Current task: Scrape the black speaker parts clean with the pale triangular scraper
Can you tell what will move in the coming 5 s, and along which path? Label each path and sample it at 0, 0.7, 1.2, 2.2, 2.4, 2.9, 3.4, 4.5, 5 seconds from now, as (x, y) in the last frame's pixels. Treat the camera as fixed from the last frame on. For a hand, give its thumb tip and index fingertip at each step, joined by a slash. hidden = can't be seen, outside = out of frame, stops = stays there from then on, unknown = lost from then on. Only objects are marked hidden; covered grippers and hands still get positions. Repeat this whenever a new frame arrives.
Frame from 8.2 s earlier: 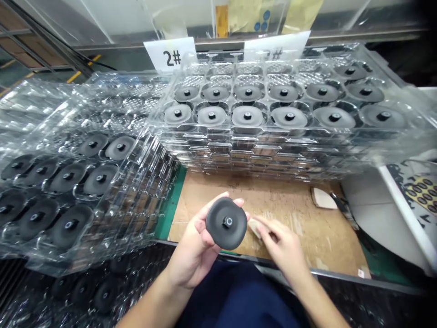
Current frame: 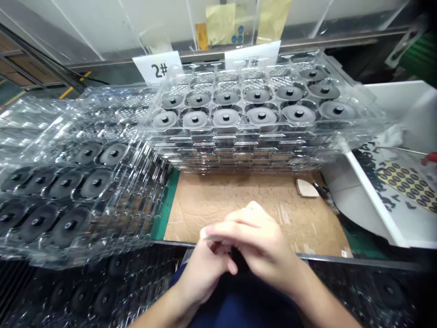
black speaker part: (232, 256) (221, 232) (213, 225) (210, 237) (210, 239) (216, 268) (204, 255) (196, 229) (210, 230)
pale triangular scraper: (206, 234) (254, 218) (196, 230) (200, 224) (215, 258) (214, 242) (224, 224) (231, 251) (194, 226)
left hand: (248, 260)/(244, 234) (209, 236)/(223, 217) (216, 242)/(218, 210) unknown
right hand: (229, 240)/(202, 243) (255, 221)/(248, 211) (216, 246)/(198, 228) (212, 241)/(198, 222) (228, 268)/(208, 256) (211, 264)/(191, 269) (233, 225)/(222, 221) (236, 250)/(223, 236) (213, 243)/(197, 221)

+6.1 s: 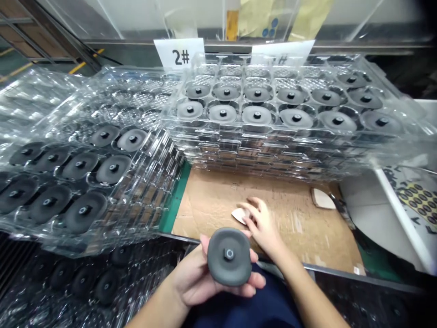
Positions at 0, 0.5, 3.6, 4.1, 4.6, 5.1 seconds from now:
black speaker part: (229, 257) (234, 238) hidden hidden hidden hidden
black speaker part: hidden hidden outside (261, 241) (194, 222) (202, 220)
pale triangular scraper: (240, 215) (241, 213) (241, 213) (241, 213) (239, 212) (230, 224)
left hand: (205, 233)/(248, 237) (240, 265)/(211, 208) (223, 210)/(223, 205) (241, 256)/(247, 204) (179, 225)/(196, 206) (189, 225)/(201, 202)
right hand: (248, 212)/(240, 204) (260, 225)/(256, 213) outside (249, 259)/(258, 208) (239, 221)/(237, 206) (233, 222)/(228, 216)

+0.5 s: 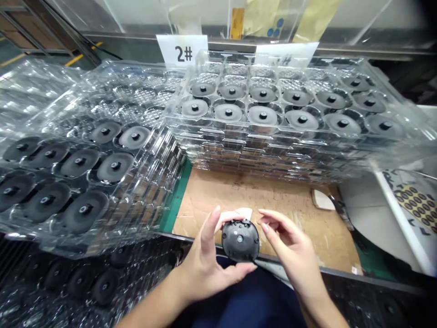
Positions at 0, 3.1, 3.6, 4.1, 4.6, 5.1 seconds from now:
black speaker part: hidden outside (267, 242) (198, 222) (206, 221) (233, 230)
pale triangular scraper: (243, 214) (243, 214) (243, 214) (240, 213) (232, 225) (231, 226)
left hand: (245, 267)/(219, 210) (224, 210)/(224, 206) (247, 258)/(251, 206) (183, 226)/(199, 206) (193, 226)/(204, 203) (236, 231)/(237, 209)
right hand: (264, 227)/(259, 214) outside (254, 261)/(264, 210) (241, 222)/(238, 206) (235, 223)/(229, 217) (237, 237)/(220, 225)

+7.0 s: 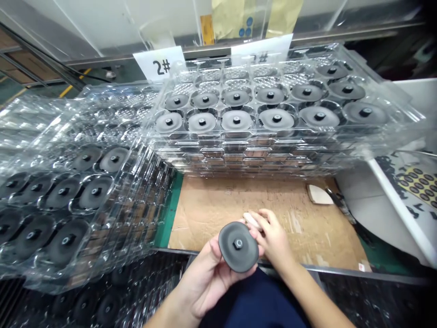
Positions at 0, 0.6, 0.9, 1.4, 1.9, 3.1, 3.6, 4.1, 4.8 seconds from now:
black speaker part: (238, 246) (232, 240) (224, 241) (236, 287) (234, 280) (215, 258) (214, 248) (226, 262) (234, 264)
pale triangular scraper: (251, 220) (227, 246) (214, 253) (242, 238) (258, 230) (240, 234) (224, 280) (235, 240) (244, 237)
left hand: (219, 241)/(243, 230) (227, 246)/(223, 215) (221, 259)/(224, 226) (231, 272)/(252, 258) (217, 273)/(244, 250) (198, 268)/(216, 228) (215, 255)/(215, 220) (206, 265)/(224, 229) (227, 261)/(237, 237)
right hand: (254, 227)/(248, 217) (244, 256)/(231, 235) (236, 268)/(216, 250) (242, 259)/(221, 256) (264, 236)/(254, 227) (250, 235)/(241, 230) (223, 274)/(206, 263) (259, 258)/(235, 246) (266, 255)/(248, 237)

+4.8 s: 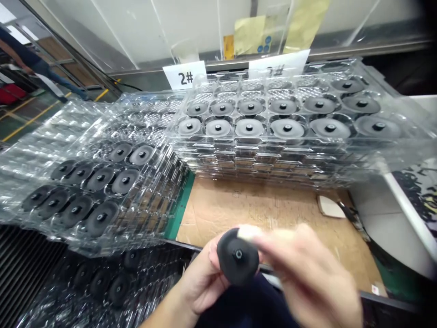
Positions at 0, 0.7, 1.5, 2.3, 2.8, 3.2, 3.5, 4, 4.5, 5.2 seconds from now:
black speaker part: (238, 255) (227, 236) (216, 236) (228, 254) (239, 258) (229, 271) (216, 243) (228, 243) (224, 248) (235, 270)
pale triangular scraper: (249, 233) (235, 216) (222, 272) (257, 221) (271, 239) (215, 241) (254, 241) (219, 249) (244, 263) (249, 241)
left hand: (232, 250)/(242, 233) (220, 250)/(229, 218) (222, 245)/(221, 218) (207, 257)/(233, 229) (241, 268)/(248, 237) (233, 263)/(240, 233) (214, 263)/(214, 219) (229, 256)/(227, 221) (228, 266)/(229, 223) (237, 269)/(252, 255)
right hand: (268, 250)/(252, 230) (248, 224)/(232, 212) (228, 265)/(210, 254) (263, 226)/(252, 215) (274, 251)/(261, 232) (242, 255)/(222, 239) (259, 244)/(250, 234) (243, 263)/(229, 238) (253, 270)/(235, 252) (260, 243)/(251, 235)

